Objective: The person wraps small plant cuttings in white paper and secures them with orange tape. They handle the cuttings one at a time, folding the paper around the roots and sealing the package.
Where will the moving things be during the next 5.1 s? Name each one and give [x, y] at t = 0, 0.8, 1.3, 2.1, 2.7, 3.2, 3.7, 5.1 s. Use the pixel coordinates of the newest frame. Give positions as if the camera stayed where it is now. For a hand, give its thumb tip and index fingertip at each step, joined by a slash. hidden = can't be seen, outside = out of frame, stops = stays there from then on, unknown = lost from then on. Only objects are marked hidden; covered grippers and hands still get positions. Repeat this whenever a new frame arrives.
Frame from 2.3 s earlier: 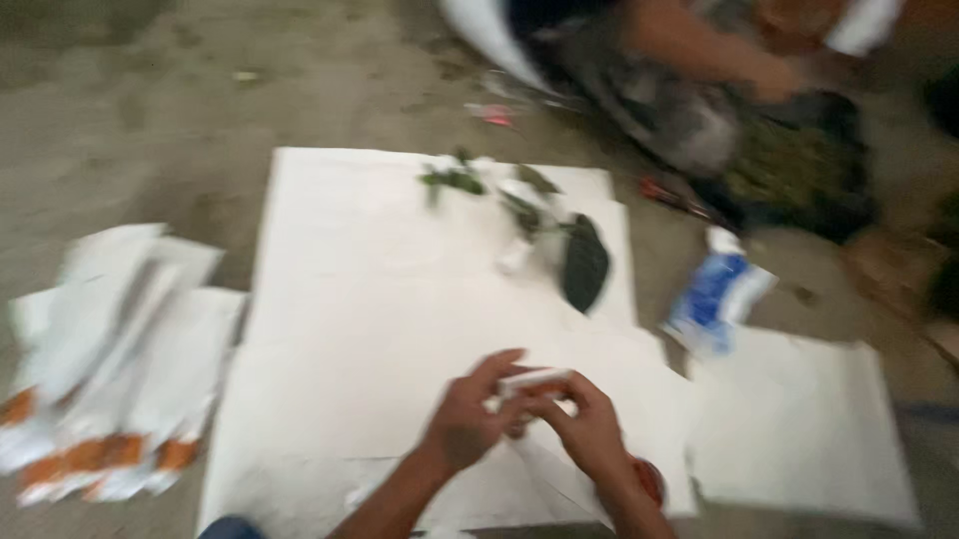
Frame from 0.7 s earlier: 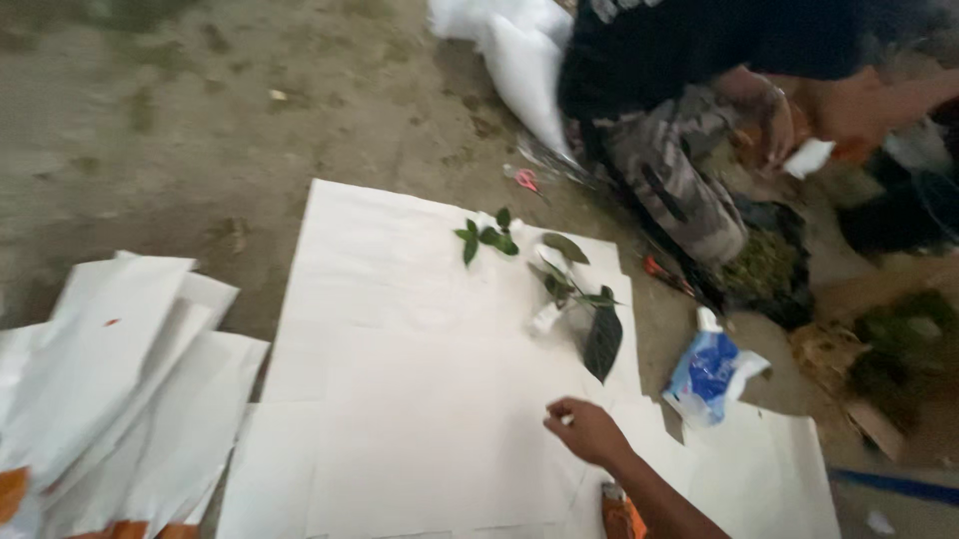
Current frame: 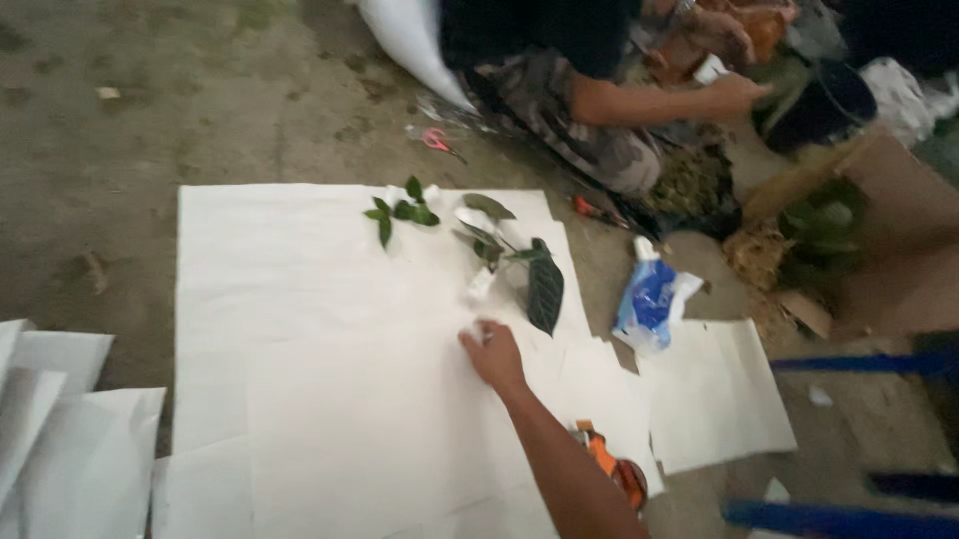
orange tape dispenser: [614, 467] [599, 456] [709, 480] [700, 503] stops
white wrapping paper sheet: [599, 392] [599, 392] [599, 392] [620, 430] [551, 410] [403, 437] [397, 432] [377, 415]
small plant cutting with wrapped roots: [384, 217] [384, 217] [384, 217] [384, 217] [384, 217] [384, 217] [384, 217] [442, 376]
left hand: [220, 502]/[160, 479] [307, 526]/[259, 479] [304, 524]/[259, 487] [309, 529]/[261, 493] [310, 519]/[265, 490] [331, 460]/[327, 434] [378, 463]/[336, 420] [366, 447]/[350, 409]
right hand: [467, 335]/[488, 321] [584, 471]/[626, 452] [668, 451]/[703, 460] [631, 427]/[650, 433] [502, 436]/[515, 381] [459, 389]/[452, 369] [457, 381]/[472, 362] [435, 400]/[439, 376]

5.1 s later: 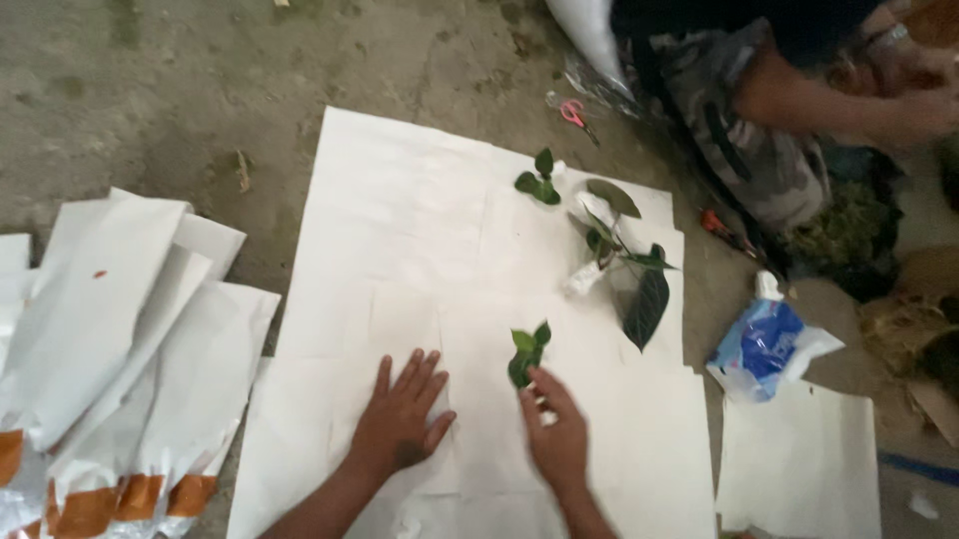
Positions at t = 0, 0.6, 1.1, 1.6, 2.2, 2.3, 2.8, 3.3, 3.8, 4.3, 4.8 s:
white wrapping paper sheet: [477, 392] [517, 403] [517, 403] [517, 403] [517, 403] [517, 403] [522, 398] [525, 431] [521, 442] [527, 421] [523, 415]
small plant cutting with wrapped roots: [530, 367] [513, 424] [529, 433] [514, 448] [568, 447] [632, 465] [652, 461] stops
left hand: [447, 414]/[440, 371] [479, 530]/[484, 494] [457, 496]/[457, 492] [462, 494]/[458, 478] [460, 491]/[456, 480] [456, 491]/[452, 484] [450, 489]/[452, 467] [449, 490]/[467, 460] [461, 445]/[460, 424] [466, 422]/[449, 416] [458, 416]/[442, 423]
right hand: [525, 392]/[533, 368] [550, 427]/[541, 399] [508, 475]/[539, 473] [492, 484]/[522, 487] [549, 470]/[570, 483] [595, 471]/[615, 490] [547, 487]/[558, 458] [568, 488]/[566, 483] [567, 458]/[564, 462] [570, 437]/[571, 437] [571, 425]/[574, 428]

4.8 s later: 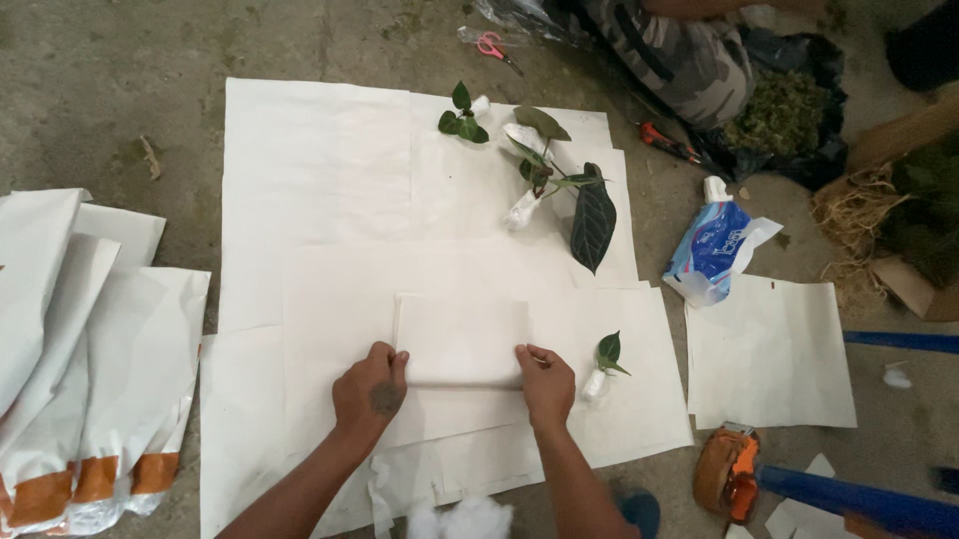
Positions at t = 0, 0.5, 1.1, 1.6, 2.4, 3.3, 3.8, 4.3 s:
white wrapping paper sheet: [462, 341] [461, 342] [461, 339] [456, 336] [457, 344] [453, 349] [447, 349] [500, 501]
left hand: [403, 355]/[390, 365] [403, 354]/[390, 364] [441, 383]/[442, 358] [449, 403]/[454, 361] [418, 397]/[417, 376] [418, 395]/[409, 382] [414, 391]/[416, 379] [398, 515]/[378, 493]
right hand: [519, 348]/[525, 351] [516, 345]/[525, 353] [515, 344]/[523, 352] [464, 365]/[488, 339] [479, 397]/[480, 379] [465, 396]/[467, 389] [454, 389]/[455, 383] [646, 471]/[688, 457]

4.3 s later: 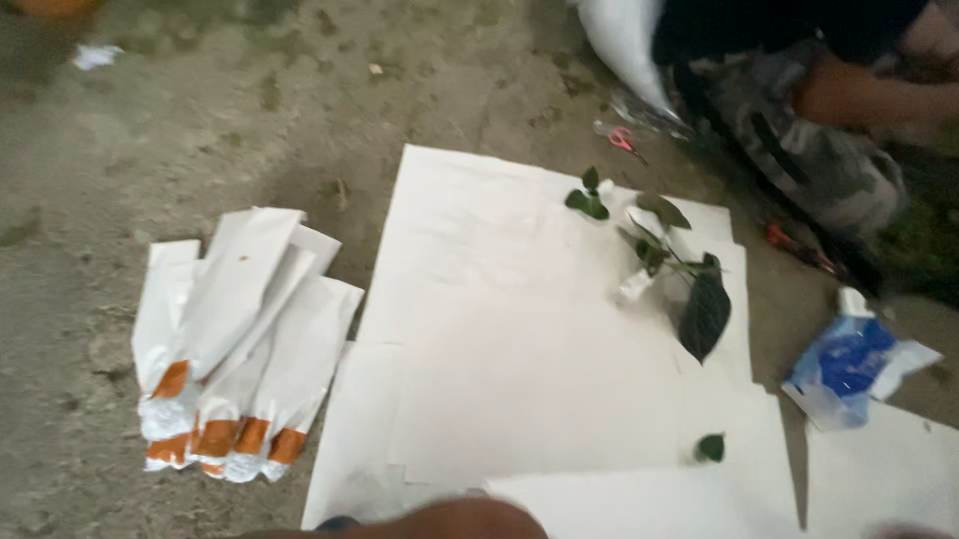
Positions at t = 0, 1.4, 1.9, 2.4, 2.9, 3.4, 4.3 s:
white wrapping paper sheet: [614, 503] hidden [518, 474] [516, 468] [564, 496] [553, 495] [531, 439]
left hand: [520, 498]/[507, 474] [452, 330]/[452, 325] [522, 433]/[523, 427] [533, 413]/[547, 409] [548, 438]/[550, 433] [559, 431]/[550, 434] [481, 360]/[476, 375]
right hand: [759, 530]/[806, 523] outside/[681, 527] [534, 455]/[509, 419] [566, 432]/[558, 414] [578, 465]/[581, 432] [568, 448]/[574, 427] [600, 401]/[599, 405]

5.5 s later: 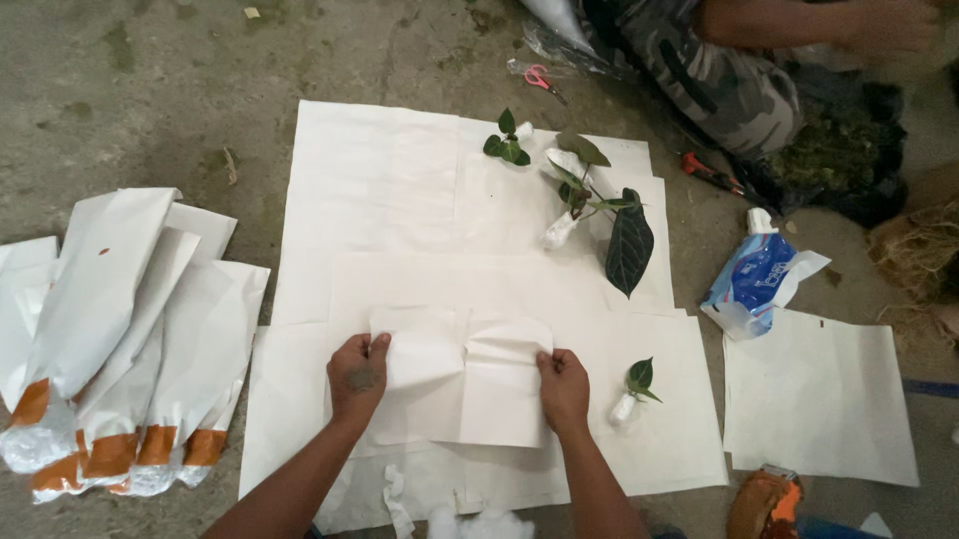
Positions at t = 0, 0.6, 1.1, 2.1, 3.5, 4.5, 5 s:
white wrapping paper sheet: [458, 377] [465, 382] [404, 347] [463, 340] [460, 330] [456, 368] [444, 353]
white paper half-sheet: hidden hidden [580, 383] [707, 439] stops
small plant cutting with wrapped roots: [635, 391] [635, 391] [635, 391] [628, 373] [459, 366] [481, 372] [454, 371]
left hand: [385, 336]/[381, 351] [402, 370]/[389, 362] [387, 341]/[364, 329] [442, 389]/[435, 353] [438, 402]/[432, 373] [395, 352]/[404, 336] [399, 336]/[401, 318]
right hand: [540, 354]/[542, 358] [543, 381]/[563, 362] [637, 379]/[666, 373] [595, 390]/[616, 397] [474, 403]/[491, 397] [498, 403]/[507, 390] [454, 413]/[471, 408]

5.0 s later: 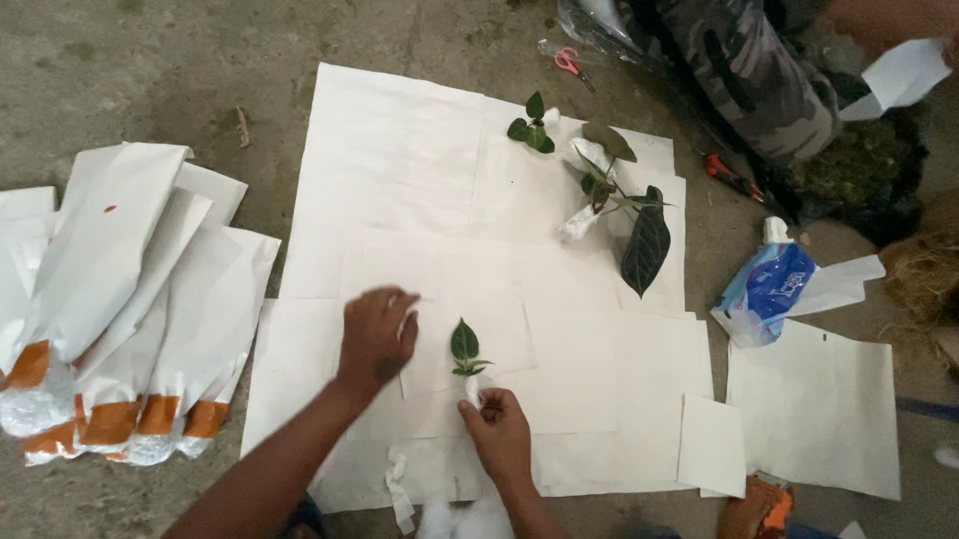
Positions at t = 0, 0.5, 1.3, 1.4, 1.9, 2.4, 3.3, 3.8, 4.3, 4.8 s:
white cotton tuft: hidden hidden [509, 509] [550, 425] [521, 363] [493, 356] hidden hidden hidden hidden
white cotton tuft: hidden hidden hidden hidden hidden hidden hidden [513, 452] [460, 354] [464, 355]
left hand: [414, 324]/[417, 306] [451, 415]/[462, 382] outside/[481, 522] outside/[478, 522] [481, 400]/[446, 374] [484, 398]/[454, 375] [477, 429]/[449, 416] [471, 522]/[475, 513] [477, 385]/[439, 349] [481, 380]/[455, 344]
right hand: [463, 405]/[479, 400] [460, 406]/[482, 396] [528, 507]/[500, 492] [544, 435]/[530, 429] [518, 356]/[519, 334] [480, 357]/[483, 347] [481, 527]/[471, 509] [520, 449]/[506, 448] [482, 355]/[478, 350] [481, 356]/[473, 351]

